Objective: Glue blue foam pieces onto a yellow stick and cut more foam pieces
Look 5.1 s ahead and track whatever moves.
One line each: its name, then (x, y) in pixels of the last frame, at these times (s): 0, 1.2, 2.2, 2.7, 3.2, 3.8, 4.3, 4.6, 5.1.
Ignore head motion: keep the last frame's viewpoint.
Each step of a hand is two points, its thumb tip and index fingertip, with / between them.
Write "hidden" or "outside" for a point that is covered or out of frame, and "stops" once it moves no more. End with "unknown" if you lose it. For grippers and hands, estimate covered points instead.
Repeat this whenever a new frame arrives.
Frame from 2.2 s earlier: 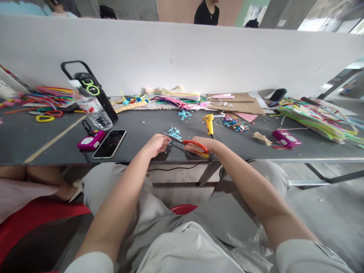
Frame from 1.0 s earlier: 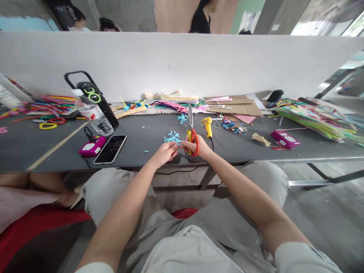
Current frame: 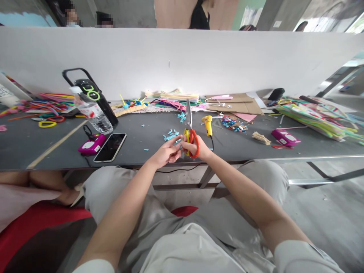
red and yellow scissors: (191, 130) (193, 128) (183, 145) (182, 145) (182, 144) (181, 144) (196, 140) (197, 141) (195, 146)
blue foam strip: (180, 146) (181, 144) (162, 129) (164, 131) (165, 138) hidden hidden hidden hidden
left hand: (181, 144)/(184, 137) (182, 144)/(178, 151) (160, 131)/(162, 137) (163, 133)/(164, 140) (166, 137)/(166, 141) (162, 137)/(161, 142) (129, 128)/(129, 132) (127, 127)/(126, 124) (143, 126)/(138, 127)
right hand: (181, 145)/(185, 143) (182, 141)/(188, 142) (178, 152)/(191, 153) (177, 153)/(191, 154) (175, 151)/(191, 154) (173, 151)/(189, 154) (192, 146)/(205, 149) (196, 145)/(206, 148) (196, 149)/(205, 153)

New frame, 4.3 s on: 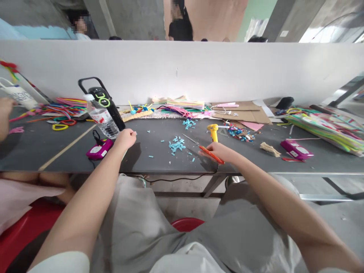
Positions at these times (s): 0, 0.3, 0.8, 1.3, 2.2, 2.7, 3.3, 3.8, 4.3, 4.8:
red and yellow scissors: (202, 149) (203, 149) (201, 155) (209, 153) (210, 144) (207, 150) (198, 136) (189, 136) (182, 137) (204, 128)
small blue foam piece: (151, 156) (151, 156) (151, 156) (151, 156) (151, 156) (154, 155) (175, 149) hidden hidden hidden
left hand: (136, 134)/(135, 137) (134, 132)/(133, 129) (149, 131)/(145, 133) (152, 134)/(149, 135) (148, 153)/(148, 154) (154, 156)/(151, 159) (175, 149)/(176, 153) (174, 146)/(175, 150) (165, 143)/(164, 144) (174, 152)/(174, 154)
right hand: (198, 155)/(212, 159) (202, 155)/(213, 158) (202, 158)/(211, 163) (208, 157)/(218, 162) (211, 157)/(215, 153) (219, 157)/(215, 154) (196, 147)/(198, 143) (188, 146)/(189, 142) (182, 150)/(182, 145) (200, 145)/(203, 142)

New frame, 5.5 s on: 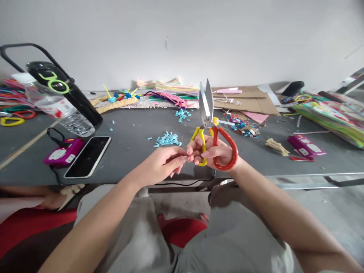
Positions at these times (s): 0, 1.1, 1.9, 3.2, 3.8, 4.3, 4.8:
red and yellow scissors: (209, 124) (209, 128) (198, 138) (192, 142) (214, 134) (212, 134) (202, 147)
small bunch of blue foam pieces: (189, 159) (181, 152) hidden hidden hidden (183, 152) (158, 138)
left hand: (189, 158)/(190, 164) (181, 154)/(180, 156) (183, 161)/(182, 137) (184, 170)/(175, 129) (183, 156)/(183, 153) (183, 153)/(182, 156) (156, 139)/(157, 145)
right hand: (205, 157)/(204, 145) (201, 157)/(202, 147) (187, 155)/(197, 153) (180, 168)/(190, 163) (192, 145)/(200, 143) (185, 150)/(197, 147) (199, 156)/(212, 156)

